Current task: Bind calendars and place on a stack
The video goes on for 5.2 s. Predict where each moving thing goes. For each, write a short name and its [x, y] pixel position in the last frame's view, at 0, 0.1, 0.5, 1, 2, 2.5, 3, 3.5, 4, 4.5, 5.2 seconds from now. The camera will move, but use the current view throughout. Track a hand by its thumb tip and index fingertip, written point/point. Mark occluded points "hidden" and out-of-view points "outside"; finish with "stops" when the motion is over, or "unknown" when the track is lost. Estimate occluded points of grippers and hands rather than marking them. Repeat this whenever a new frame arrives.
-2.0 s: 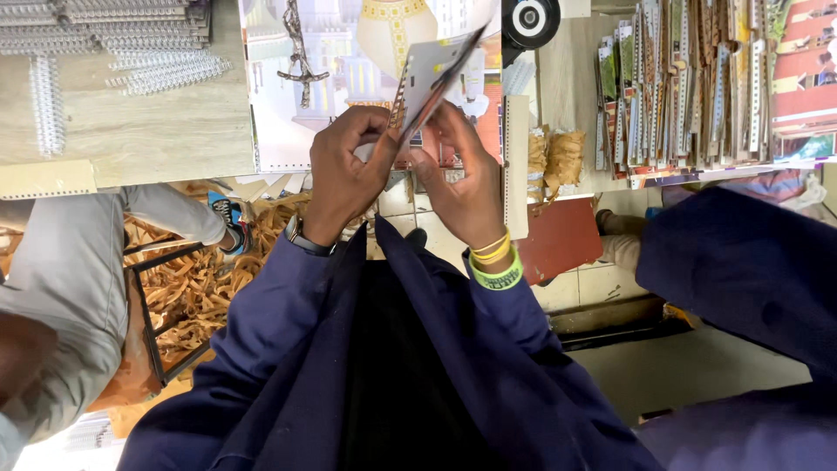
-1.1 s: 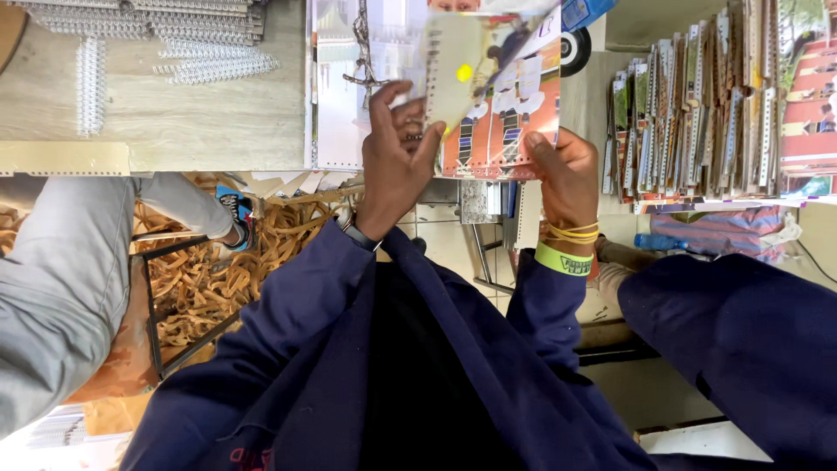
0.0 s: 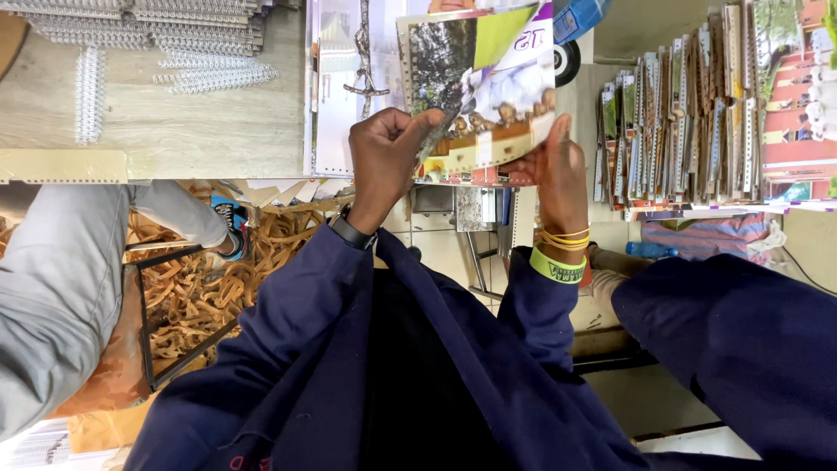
printed seminary calendar: [445, 79] [441, 78] [436, 72] [441, 66] [438, 39] [494, 93] [616, 5] [564, 50] [476, 83] [435, 111] [437, 106]
left hand: [441, 115]/[421, 135] [439, 115]/[422, 137] [454, 145]/[436, 138] [412, 119]/[405, 133] [407, 62]/[393, 7] [421, 161]/[388, 80] unknown
right hand: [565, 125]/[524, 124] [559, 131]/[522, 135] [485, 102]/[486, 119] [515, 137]/[508, 147] [563, 100]/[513, 89] [591, 109]/[589, 66] [761, 37]/outside [693, 66]/[784, 77] [570, 101]/[563, 86] [569, 169]/[564, 178] [600, 196]/[608, 183]

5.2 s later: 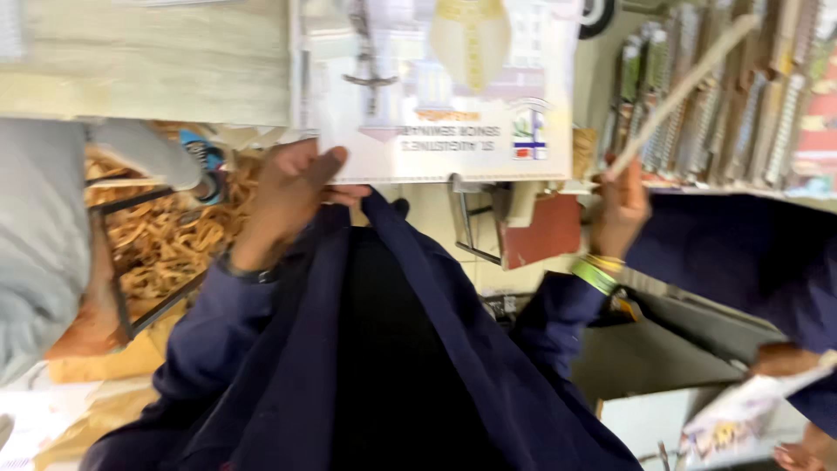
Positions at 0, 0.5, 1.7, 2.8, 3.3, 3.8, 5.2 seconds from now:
printed seminary calendar: [445, 55] [443, 17] outside outside outside outside outside
punched cardboard strip: [680, 94] [439, 151] [365, 142] [335, 140] [340, 141] [330, 137] [348, 148]
left hand: [336, 142]/[349, 155] [320, 151]/[344, 136] [304, 143]/[277, 172] [299, 130]/[265, 160] [302, 136]/[268, 166] [292, 127]/[260, 161] [306, 140]/[275, 170]
right hand: [608, 169]/[618, 154] [509, 180]/[500, 128] [181, 60]/[152, 2] [163, 80]/[190, 24] [183, 53]/[180, 30] [233, 86]/[224, 23] [264, 102]/[216, 69]

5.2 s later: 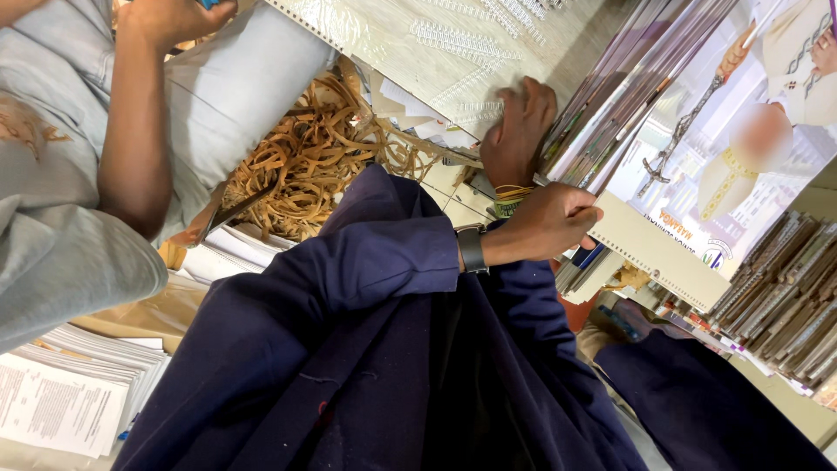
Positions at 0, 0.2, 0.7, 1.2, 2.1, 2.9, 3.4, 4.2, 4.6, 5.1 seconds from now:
printed seminary calendar: [745, 120] [748, 120] [745, 120] [745, 120] [748, 118] [756, 112] [774, 111] [711, 184] [721, 181] [725, 174]
punched cardboard strip: [658, 251] [659, 254] [655, 251] [657, 251] [659, 250] [667, 245] [676, 247] [664, 255] stops
white binding wire piece: hidden hidden hidden hidden hidden hidden hidden [591, 268] [602, 265] [618, 260]
left hand: [600, 213]/[565, 223] [599, 213]/[565, 227] [594, 220]/[584, 238] [599, 220]/[588, 235] [603, 219]/[595, 234] [607, 216]/[605, 227] [605, 214]/[595, 234] [573, 206]/[574, 214] [578, 203]/[577, 219] [581, 203]/[578, 215]
right hand: [518, 134]/[510, 93] [504, 119]/[493, 108] [507, 129]/[502, 115] [502, 127]/[499, 108] [505, 108]/[506, 104] [498, 122]/[494, 115] [474, 204]/[475, 190] [596, 285]/[575, 268] [592, 250]/[590, 251] [613, 232]/[617, 241]

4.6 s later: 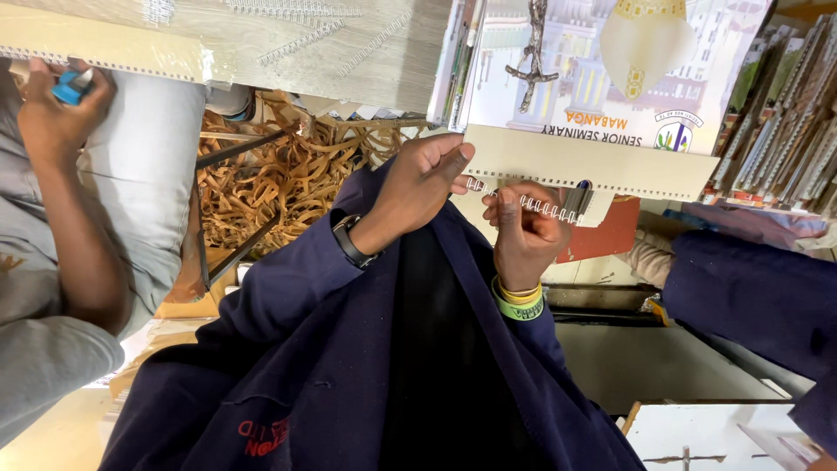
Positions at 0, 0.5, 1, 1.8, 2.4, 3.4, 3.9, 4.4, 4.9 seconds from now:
printed seminary calendar: [612, 55] [613, 45] [616, 47] [611, 55] outside [602, 65] [599, 97] [593, 81] [583, 74]
punched cardboard strip: [587, 162] [588, 161] [589, 160] [582, 157] [581, 159] [567, 159] [575, 165] [566, 156] [557, 153]
white binding wire piece: [523, 201] [517, 196] [534, 196] [518, 172] [525, 182] [512, 178] [503, 178] [493, 173] [484, 169]
white binding wire piece: [371, 48] [371, 48] [371, 48] [371, 48] [371, 48] [541, 170] [630, 233] [629, 200] [616, 188]
left hand: [467, 147]/[478, 163] [468, 146]/[480, 157] [479, 172]/[485, 159] [479, 163]/[482, 167] [499, 163]/[495, 182] [485, 156]/[476, 175] [597, 181]/[588, 202] [591, 190]/[574, 189] [584, 195]/[566, 197]
right hand: [505, 190]/[508, 190] [501, 167]/[508, 175] [509, 170]/[513, 191] [562, 168]/[557, 181] [381, 159]/[378, 146] [447, 186]/[442, 178] [624, 226]/[629, 222] [620, 186]/[622, 187] [605, 185]/[610, 195]

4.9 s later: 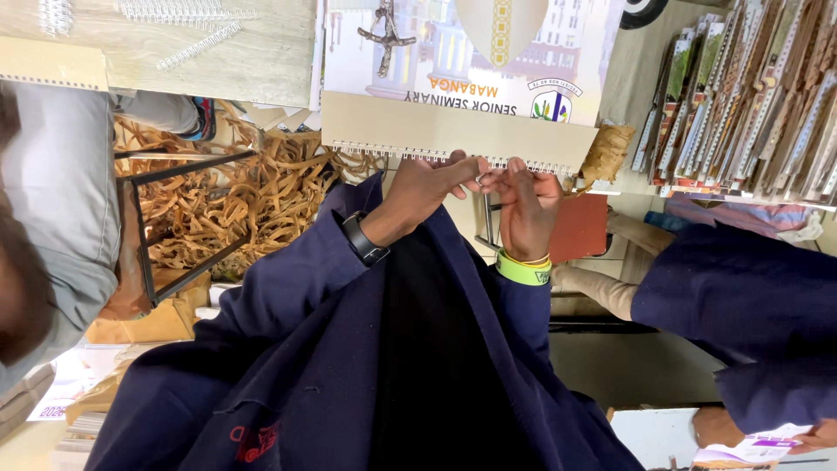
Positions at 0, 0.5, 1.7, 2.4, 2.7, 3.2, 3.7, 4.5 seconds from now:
printed seminary calendar: [468, 50] [463, 56] outside outside outside hidden hidden hidden
punched cardboard strip: [458, 132] [447, 131] [540, 183] outside outside hidden hidden hidden
white binding wire piece: [386, 153] [376, 151] [457, 201] outside outside hidden hidden hidden
white binding wire piece: [526, 166] [514, 171] [620, 222] outside hidden hidden hidden hidden
printed seminary calendar: hidden hidden outside outside outside outside [463, 22] [474, 10]
left hand: [479, 170]/[468, 176] [475, 167]/[465, 172] [432, 175]/[425, 207] outside [270, 130]/[275, 120] [387, 176]/[399, 152] [452, 133]/[457, 115] [455, 85]/[441, 92]
right hand: [518, 166]/[523, 174] [551, 173]/[543, 177] [548, 191]/[526, 218] outside outside outside [597, 181]/[596, 159] [546, 115]/[606, 97]

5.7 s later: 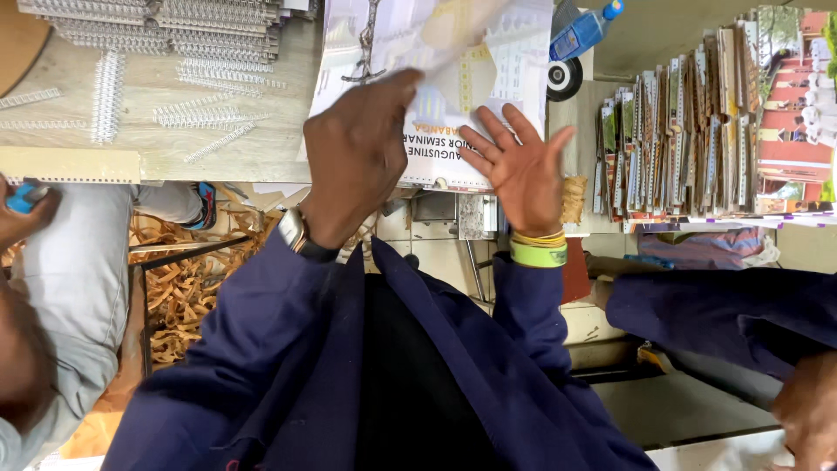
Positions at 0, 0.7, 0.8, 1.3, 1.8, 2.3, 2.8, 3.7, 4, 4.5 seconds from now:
printed seminary calendar: [445, 65] [518, 73] [541, 43] outside [511, 97] [447, 120] [445, 136] [449, 96] [447, 89] [438, 65]
left hand: [393, 96]/[406, 81] [410, 50]/[402, 11] outside outside [414, 111]/[374, 137] [371, 189]/[336, 214] [361, 197]/[371, 213] [348, 169]/[341, 214] [362, 182]/[375, 185] [354, 182]/[372, 186]
right hand: [565, 132]/[505, 104] [630, 111]/[638, 50] [650, 79]/[663, 23] [638, 82]/[681, 41] [601, 98]/[604, 73] [589, 110]/[572, 104] [515, 228]/[531, 232] [521, 206]/[515, 179] [509, 205]/[503, 180] [387, 261]/[371, 262]

